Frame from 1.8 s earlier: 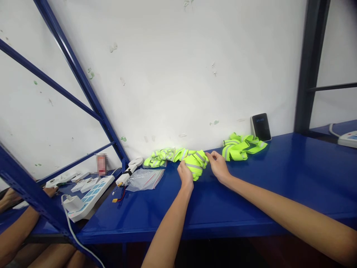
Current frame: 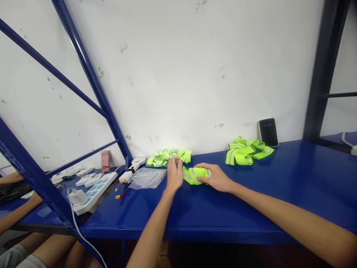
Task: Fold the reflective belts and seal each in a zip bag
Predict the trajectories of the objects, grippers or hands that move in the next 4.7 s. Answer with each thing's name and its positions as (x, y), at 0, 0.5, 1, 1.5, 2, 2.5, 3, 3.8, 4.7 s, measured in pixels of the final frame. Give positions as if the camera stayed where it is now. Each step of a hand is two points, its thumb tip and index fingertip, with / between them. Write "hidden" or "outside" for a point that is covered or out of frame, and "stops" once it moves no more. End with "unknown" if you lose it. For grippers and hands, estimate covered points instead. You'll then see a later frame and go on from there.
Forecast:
neon yellow reflective belt: (196, 176) (199, 165) (207, 163) (208, 164) (208, 161) (208, 166) (210, 166) (203, 164) (201, 166)
clear zip bag: (147, 177) (153, 163) (183, 154) (180, 155) (182, 162) (184, 165) (185, 167) (182, 168) (191, 167)
left hand: (178, 161)/(179, 161) (153, 169)/(153, 171) (193, 162)/(193, 164) (194, 165)/(194, 166) (199, 171)/(200, 169) (206, 177)/(201, 155) (207, 176)/(203, 157) (205, 177)/(196, 154) (204, 174)/(202, 157)
right hand: (200, 178)/(194, 168) (203, 167)/(200, 157) (209, 161)/(207, 153) (209, 163)/(207, 154) (210, 161)/(209, 153) (209, 164)/(206, 156) (209, 163)/(206, 158) (207, 168)/(202, 155) (204, 168)/(203, 159)

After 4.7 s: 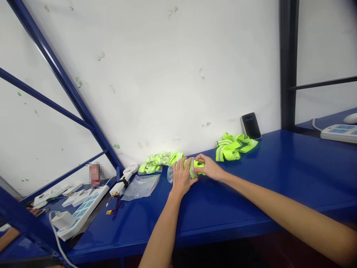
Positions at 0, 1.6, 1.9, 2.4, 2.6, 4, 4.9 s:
neon yellow reflective belt: (191, 168) (182, 183) (185, 187) (186, 190) (185, 185) (191, 176) (192, 176)
clear zip bag: (181, 171) (182, 182) (185, 186) (186, 188) (185, 183) (191, 175) (192, 175)
left hand: (196, 176)/(192, 159) (189, 155)/(189, 164) unknown
right hand: (195, 170)/(193, 161) (194, 169)/(188, 170) (194, 172)/(191, 171) (194, 174)/(194, 176) (193, 171)/(193, 172) (196, 163)/(197, 163) (197, 162)/(195, 162)

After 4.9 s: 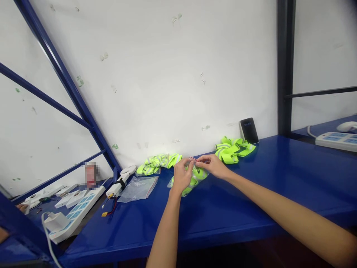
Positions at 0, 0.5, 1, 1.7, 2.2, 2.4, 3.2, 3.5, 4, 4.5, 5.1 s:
neon yellow reflective belt: (191, 179) (193, 177) (192, 177) (186, 180) (187, 181) (186, 181) (187, 188) (185, 190) (190, 176) (193, 156) (193, 156)
clear zip bag: (191, 177) (193, 176) (192, 175) (187, 178) (188, 179) (188, 179) (188, 186) (186, 188) (189, 176) (194, 156) (194, 156)
left hand: (194, 161)/(197, 162) (194, 162)/(198, 162) (191, 160)/(192, 161) (191, 163)/(192, 162) (190, 164)/(191, 168) (189, 165)/(189, 168) (191, 169)/(188, 169) (191, 171)/(185, 172) (174, 157)/(174, 164) (185, 173)/(186, 179) (183, 173)/(184, 180)
right hand: (197, 165)/(195, 164) (197, 164)/(196, 165) (199, 165)/(198, 164) (197, 162)/(197, 166) (195, 166)/(193, 169) (195, 166)/(192, 168) (195, 166)/(193, 170) (195, 169)/(189, 168) (200, 182)/(193, 175) (197, 169)/(204, 177) (220, 159)/(223, 152)

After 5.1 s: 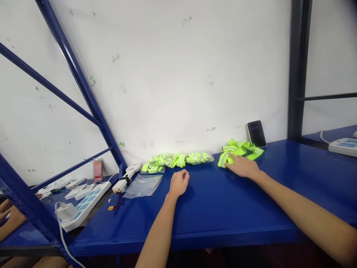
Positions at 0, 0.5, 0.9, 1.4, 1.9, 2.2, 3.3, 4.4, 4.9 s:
neon yellow reflective belt: (240, 153) (224, 182) (223, 173) (209, 175) (195, 170) (199, 170) (187, 172) (196, 170) (197, 170)
left hand: (187, 174)/(187, 181) (191, 174)/(192, 176) (203, 184)/(197, 166) (182, 165)/(185, 163) (177, 166)/(180, 160) (184, 168)/(181, 159) (163, 167)/(161, 162) (159, 137)/(174, 142) (163, 141)/(174, 141)
right hand: (225, 161)/(228, 155) (209, 172)/(206, 175) (209, 184)/(199, 171) (194, 187)/(190, 167) (195, 170)/(195, 164) (198, 165)/(196, 154) (204, 177)/(195, 157) (189, 131)/(184, 125) (191, 129)/(188, 124)

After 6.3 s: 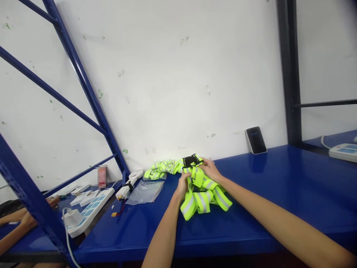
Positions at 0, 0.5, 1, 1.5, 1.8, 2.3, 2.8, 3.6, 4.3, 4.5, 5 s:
neon yellow reflective belt: (202, 188) (203, 192) (204, 194) (205, 200) (203, 199) (202, 198) (203, 195) (204, 190) (203, 186) (199, 185) (195, 184)
left hand: (190, 172)/(192, 169) (192, 173)/(191, 170) (191, 171)/(192, 171) (190, 173)/(186, 168) (188, 172)/(185, 168) (180, 166)/(188, 167) (189, 170)/(186, 167) unknown
right hand: (197, 167)/(191, 159) (196, 168)/(193, 166) (197, 167)/(194, 161) (194, 171)/(187, 166) (192, 168)/(189, 160) (196, 172)/(189, 167) (195, 168)/(191, 168) (199, 169)/(197, 162) (196, 169)/(193, 165) (193, 172)/(190, 167) (191, 176)/(188, 169)

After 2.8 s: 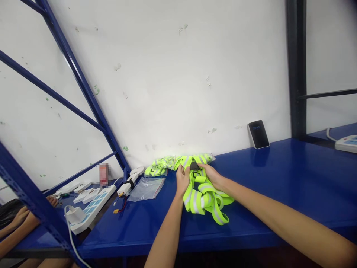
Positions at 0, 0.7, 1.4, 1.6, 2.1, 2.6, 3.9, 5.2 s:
neon yellow reflective belt: (204, 191) (205, 186) (204, 182) (200, 181) (197, 180) (199, 180) (208, 184) (203, 170)
right hand: (197, 164)/(192, 165) (200, 165)/(198, 158) (197, 165)/(194, 161) (194, 168)/(191, 163) (192, 172)/(189, 165) (195, 176)/(193, 173) (203, 157)/(199, 165) (202, 156)/(205, 150)

